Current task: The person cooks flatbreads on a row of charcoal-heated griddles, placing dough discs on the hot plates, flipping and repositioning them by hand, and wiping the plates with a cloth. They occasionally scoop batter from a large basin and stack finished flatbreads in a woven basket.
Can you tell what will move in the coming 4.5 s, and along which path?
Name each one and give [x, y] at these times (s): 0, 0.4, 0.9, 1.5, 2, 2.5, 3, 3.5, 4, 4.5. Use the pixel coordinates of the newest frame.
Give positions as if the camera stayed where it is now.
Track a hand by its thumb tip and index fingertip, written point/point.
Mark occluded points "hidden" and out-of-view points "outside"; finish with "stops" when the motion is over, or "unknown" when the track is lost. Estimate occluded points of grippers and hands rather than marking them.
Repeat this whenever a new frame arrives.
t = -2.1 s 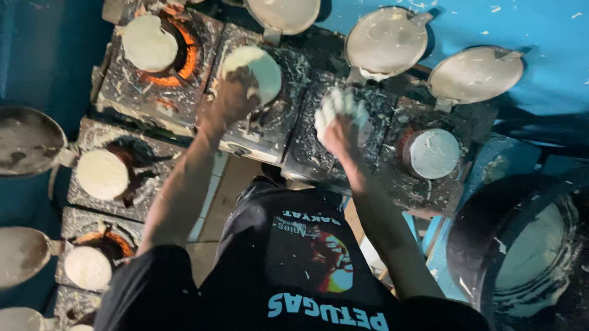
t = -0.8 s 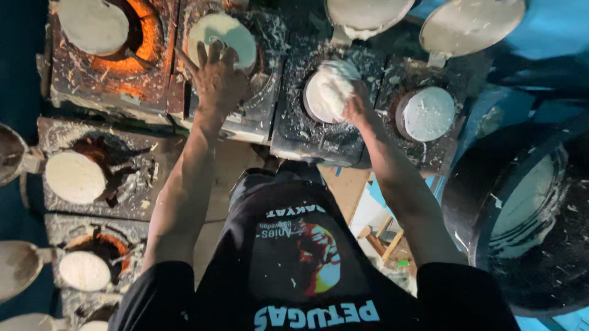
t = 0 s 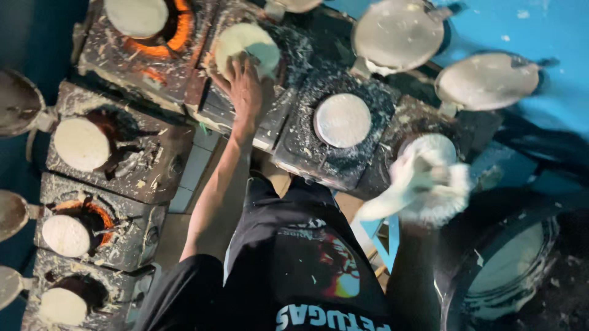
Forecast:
lump of white dough: [414, 184] [335, 123] [264, 50] [293, 60] [296, 61] [333, 31] [319, 44] [198, 19] [182, 4] [151, 33]
small stack of thin flatbreads: [247, 52] [137, 42] [87, 137] [95, 140] [97, 143] [74, 136] [70, 140] [70, 140] [90, 140] [102, 139]
thin white flatbread: [136, 13] [136, 13] [136, 13] [136, 13] [136, 13] [136, 13] outside outside hidden hidden
left hand: [253, 60]/[246, 43] [112, 61]/[98, 39] [103, 161]/[91, 147] [115, 180]/[101, 157] [114, 175]/[98, 150] [96, 125]/[78, 104] [167, 27]/outside [17, 113]/outside [120, 165]/[105, 150] [123, 153]/[106, 140]
right hand: [437, 177]/[443, 155] [352, 105]/[339, 100] [244, 75]/[247, 66] [279, 84]/[289, 72] [274, 56]/[288, 41] [364, 18]/[342, 3] [339, 15]/[318, 13] [194, 32]/[189, 22] [178, 38]/[185, 22] [138, 60]/[142, 46]

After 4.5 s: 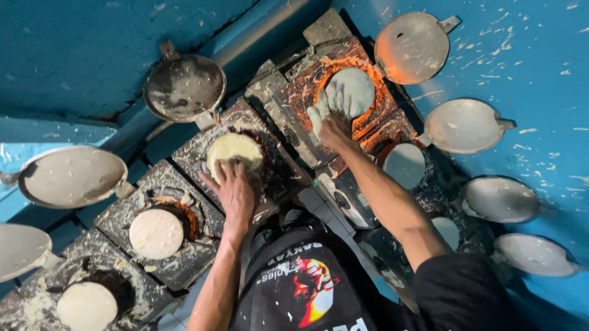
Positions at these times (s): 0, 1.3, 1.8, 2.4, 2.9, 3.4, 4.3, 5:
lump of white dough: [331, 106] [336, 125] [241, 143] [237, 156] [227, 161] [248, 134] [244, 177] [206, 253]
small stack of thin flatbreads: [235, 157] [192, 154] [152, 223] [151, 225] [154, 224] [153, 223] [11, 304] [69, 315]
left hand: [244, 176]/[240, 161] [188, 170]/[176, 155] [172, 243]/[159, 232] [167, 237]/[162, 227] [180, 243]/[166, 228] [187, 224]/[167, 223] [25, 316]/[19, 305] [115, 319]/[86, 309]
right hand: [309, 117]/[313, 107] [338, 102]/[322, 99] [241, 169]/[243, 159] [235, 184]/[236, 168] [210, 166]/[209, 149] [246, 115]/[232, 112] [242, 149]/[219, 160] [211, 232]/[189, 237]

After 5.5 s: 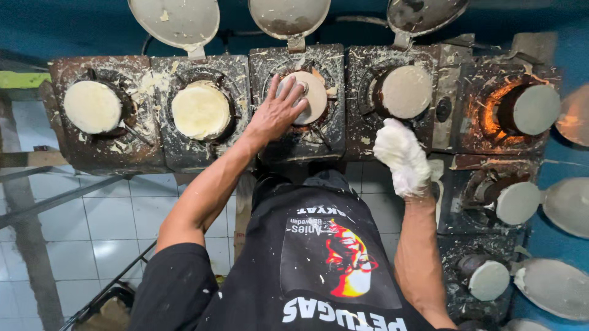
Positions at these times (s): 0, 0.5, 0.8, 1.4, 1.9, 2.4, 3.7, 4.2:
lump of white dough: [396, 147] [410, 149] [422, 148] [411, 143] [377, 120] [304, 100] [354, 73] [340, 94]
thin white flatbread: [303, 97] [302, 97] [301, 95] [300, 94] [195, 62] hidden hidden hidden
left hand: [290, 115]/[304, 100] [305, 124]/[300, 101] [320, 115]/[303, 94] [308, 115]/[305, 111] [179, 84]/[173, 74] [212, 138]/[205, 121] [197, 156]/[203, 128] [192, 117]/[191, 104]
right hand: [411, 144]/[394, 121] [428, 144]/[405, 127] [452, 132]/[419, 122] [439, 126]/[405, 115] [389, 101]/[366, 96] [303, 133]/[299, 118] [392, 59]/[362, 46] [364, 80]/[345, 76]

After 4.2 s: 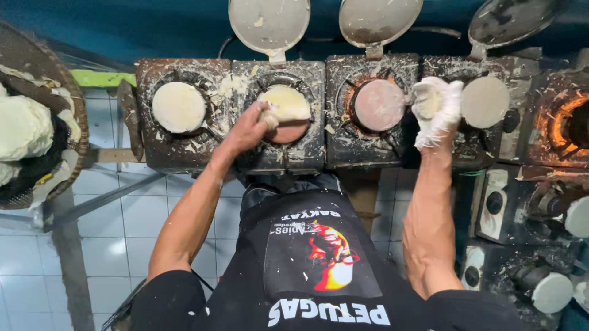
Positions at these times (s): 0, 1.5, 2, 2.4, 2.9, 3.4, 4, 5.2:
lump of white dough: [429, 101] [302, 107] [269, 132] [263, 115] [284, 101] [255, 135] [253, 140] [404, 205]
small stack of thin flatbreads: [284, 105] [181, 97] [178, 97] [180, 97] [186, 97] [19, 93] outside hidden
left hand: [269, 119]/[268, 106] [201, 130]/[191, 109] [195, 124]/[188, 111] [195, 128]/[188, 110] [197, 126]/[191, 112] outside outside [265, 204]/[265, 192]
right hand: [463, 89]/[432, 84] [300, 95]/[306, 86] [255, 133]/[254, 132] [251, 119]/[253, 101] [294, 79]/[278, 83] [272, 110]/[253, 117] [264, 118]/[252, 119] [431, 193]/[405, 184]

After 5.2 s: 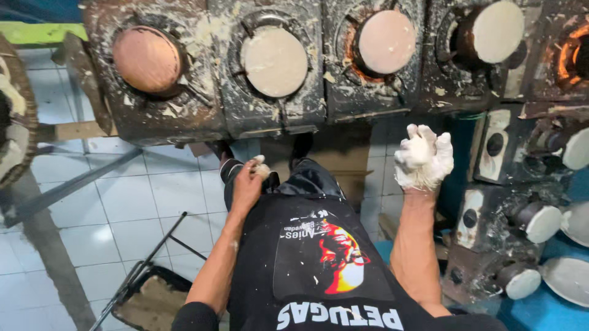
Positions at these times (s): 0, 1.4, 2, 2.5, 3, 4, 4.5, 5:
lump of white dough: [419, 154] [497, 157] [489, 151] [473, 147] [336, 71] [145, 80] [142, 38] [140, 19]
left hand: [260, 170]/[259, 157] [375, 117]/[375, 130] [375, 118]/[376, 130] [373, 124]/[373, 133] [220, 150]/[213, 142] [134, 101]/[110, 88] [119, 83]/[99, 73] [117, 93]/[93, 83]
right hand: [449, 137]/[421, 129] [526, 136]/[503, 132] [510, 130]/[484, 128] [499, 130]/[476, 127] [339, 32]/[316, 38] [135, 81]/[120, 61] [130, 66]/[118, 32] outside

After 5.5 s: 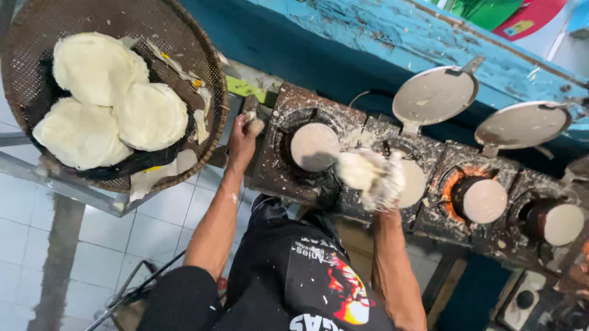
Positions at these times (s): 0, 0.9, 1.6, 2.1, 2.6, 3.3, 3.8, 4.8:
lump of white dough: [364, 173] [394, 243] [391, 284] [414, 324] outside outside outside outside
left hand: [264, 118]/[258, 110] [325, 93]/[334, 87] [342, 105]/[352, 104] [327, 164]/[342, 158] [360, 329]/[373, 327] outside outside outside
right hand: [391, 154]/[361, 153] [418, 248]/[397, 219] [416, 301]/[407, 268] outside/[430, 311] outside outside outside outside

